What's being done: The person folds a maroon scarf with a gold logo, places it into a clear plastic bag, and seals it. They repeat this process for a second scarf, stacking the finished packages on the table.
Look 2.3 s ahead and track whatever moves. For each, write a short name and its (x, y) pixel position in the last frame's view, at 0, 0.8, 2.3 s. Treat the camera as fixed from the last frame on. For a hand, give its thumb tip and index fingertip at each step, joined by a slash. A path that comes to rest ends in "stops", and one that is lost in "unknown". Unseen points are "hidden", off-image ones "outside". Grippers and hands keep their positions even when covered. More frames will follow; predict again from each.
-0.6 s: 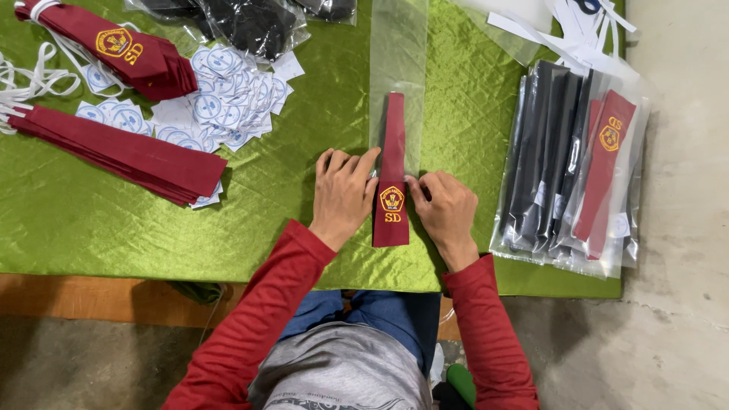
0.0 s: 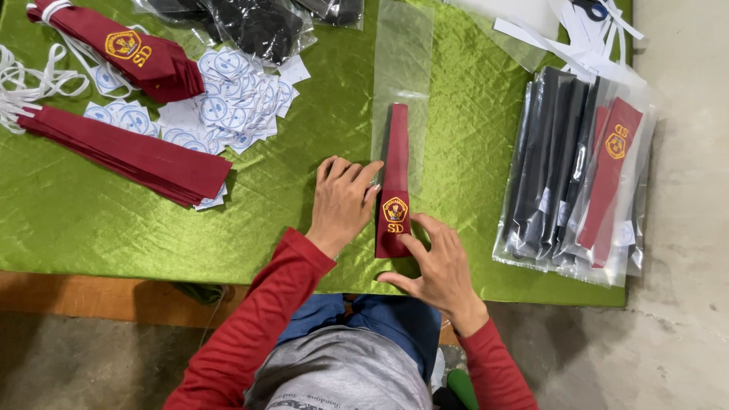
maroon scarf with gold logo: (394, 184) (399, 140) (400, 124)
left hand: (375, 187)/(378, 165) (375, 188)/(380, 167) (395, 194)/(397, 167)
right hand: (377, 274)/(401, 235) (380, 231)/(397, 215) (414, 190)/(412, 185)

